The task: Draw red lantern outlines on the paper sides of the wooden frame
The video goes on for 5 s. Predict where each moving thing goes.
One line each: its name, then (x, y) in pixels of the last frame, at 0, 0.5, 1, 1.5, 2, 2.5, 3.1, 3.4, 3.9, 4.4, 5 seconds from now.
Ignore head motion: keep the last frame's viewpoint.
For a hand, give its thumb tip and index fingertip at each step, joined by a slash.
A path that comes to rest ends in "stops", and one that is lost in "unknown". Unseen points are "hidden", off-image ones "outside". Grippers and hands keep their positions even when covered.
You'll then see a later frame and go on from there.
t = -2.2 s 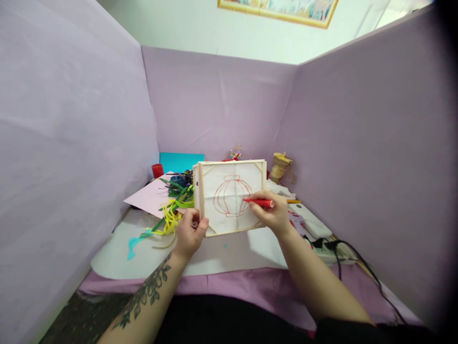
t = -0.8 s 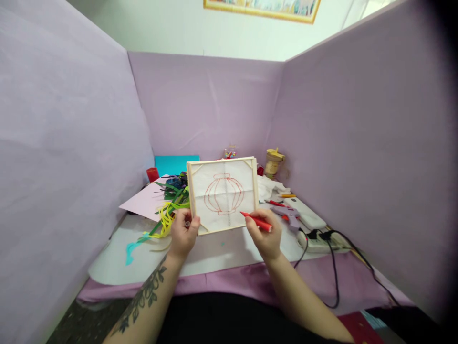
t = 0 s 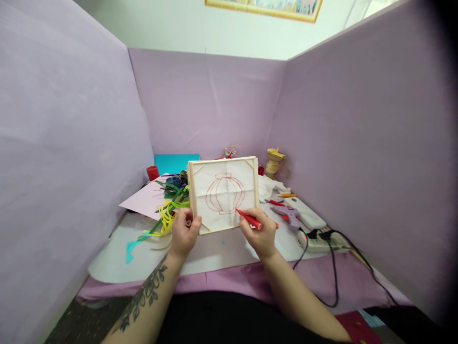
red marker: (250, 219) (250, 221) (247, 220) (250, 219) (253, 217) (255, 215) (274, 209) (284, 213) (243, 192) (239, 188) (236, 189)
right hand: (244, 217)/(243, 216) (244, 218)/(243, 218) (240, 218)/(240, 216) (242, 217)/(242, 215) (245, 214)/(245, 213) (247, 212)/(247, 211) (266, 209)/(268, 200) (270, 210)/(275, 200) (234, 188)/(232, 187) (231, 187)/(229, 183) (230, 188)/(227, 184)

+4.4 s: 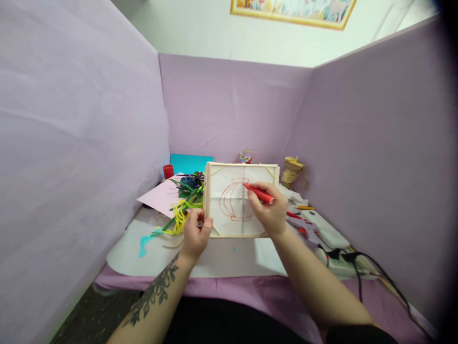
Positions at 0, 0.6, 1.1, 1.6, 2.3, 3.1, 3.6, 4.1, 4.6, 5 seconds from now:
red marker: (260, 194) (257, 195) (263, 193) (263, 201) (259, 200) (258, 202) (256, 204) (258, 208) (258, 211) (259, 215)
right hand: (252, 192)/(250, 188) (250, 193)/(247, 189) (252, 193)/(252, 187) (253, 199)/(255, 192) (251, 199)/(251, 191) (250, 200)/(249, 193) (248, 202)/(247, 197) (247, 206)/(246, 204) (248, 209)/(246, 208) (248, 213)/(246, 211)

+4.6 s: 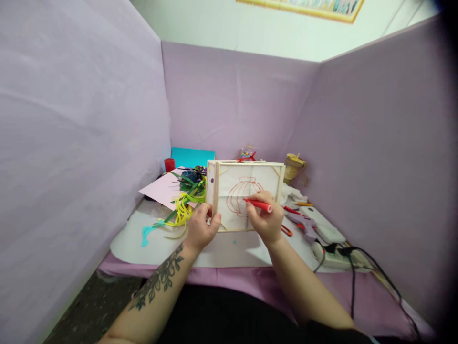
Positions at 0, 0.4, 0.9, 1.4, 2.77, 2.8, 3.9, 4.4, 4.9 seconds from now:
red marker: (260, 204) (261, 208) (258, 211) (261, 216) (269, 194) (270, 194) (267, 193) (270, 195) (269, 196)
right hand: (250, 203)/(248, 201) (250, 206)/(248, 204) (250, 210)/(248, 206) (250, 213)/(249, 212) (259, 191)/(259, 187) (259, 191)/(259, 187) (258, 191)/(259, 186) (260, 191)/(260, 189) (260, 194)/(259, 193)

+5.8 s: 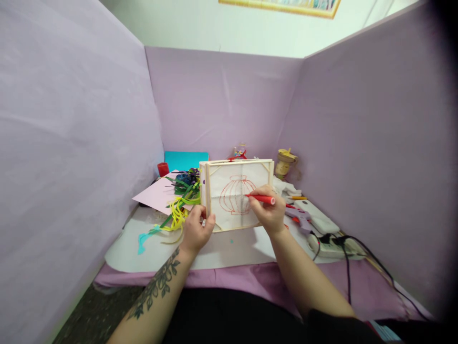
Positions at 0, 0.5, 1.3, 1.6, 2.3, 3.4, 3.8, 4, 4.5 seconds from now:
red marker: (262, 199) (262, 202) (258, 208) (261, 210) (259, 212) (257, 216) (259, 217) (273, 207) (254, 198)
right hand: (252, 196)/(250, 196) (252, 201)/(250, 199) (249, 206)/(248, 206) (250, 209)/(250, 211) (250, 211)/(248, 211) (249, 214)/(247, 215) (249, 215)/(248, 215) (263, 205)/(261, 202) (246, 194)/(249, 191)

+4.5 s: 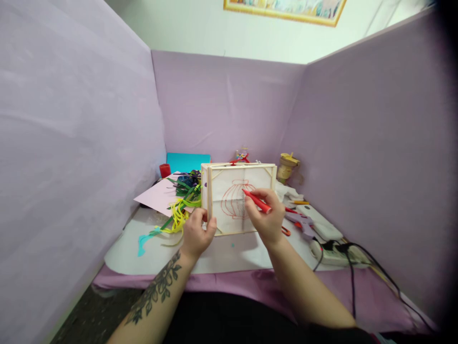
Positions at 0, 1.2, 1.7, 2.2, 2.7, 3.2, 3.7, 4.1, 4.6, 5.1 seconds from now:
wooden lantern frame with paper sides: (238, 199) (239, 200) (239, 199) (237, 191) stops
red marker: (258, 202) (254, 199) (254, 205) (287, 222) (281, 221) (275, 211) (248, 194) (247, 196) stops
left hand: (212, 218)/(208, 219) (213, 219)/(209, 221) (213, 220)/(209, 221) (209, 208)/(205, 206) (209, 215)/(197, 196) (205, 216)/(203, 207) stops
right hand: (249, 198)/(252, 194) (247, 197)/(248, 196) (246, 201)/(248, 201) (266, 223)/(276, 216) (261, 221)/(270, 215) (263, 204)/(257, 202) (241, 195)/(242, 193) (240, 196)/(240, 195) (239, 196)/(240, 196) (240, 198)/(241, 199)

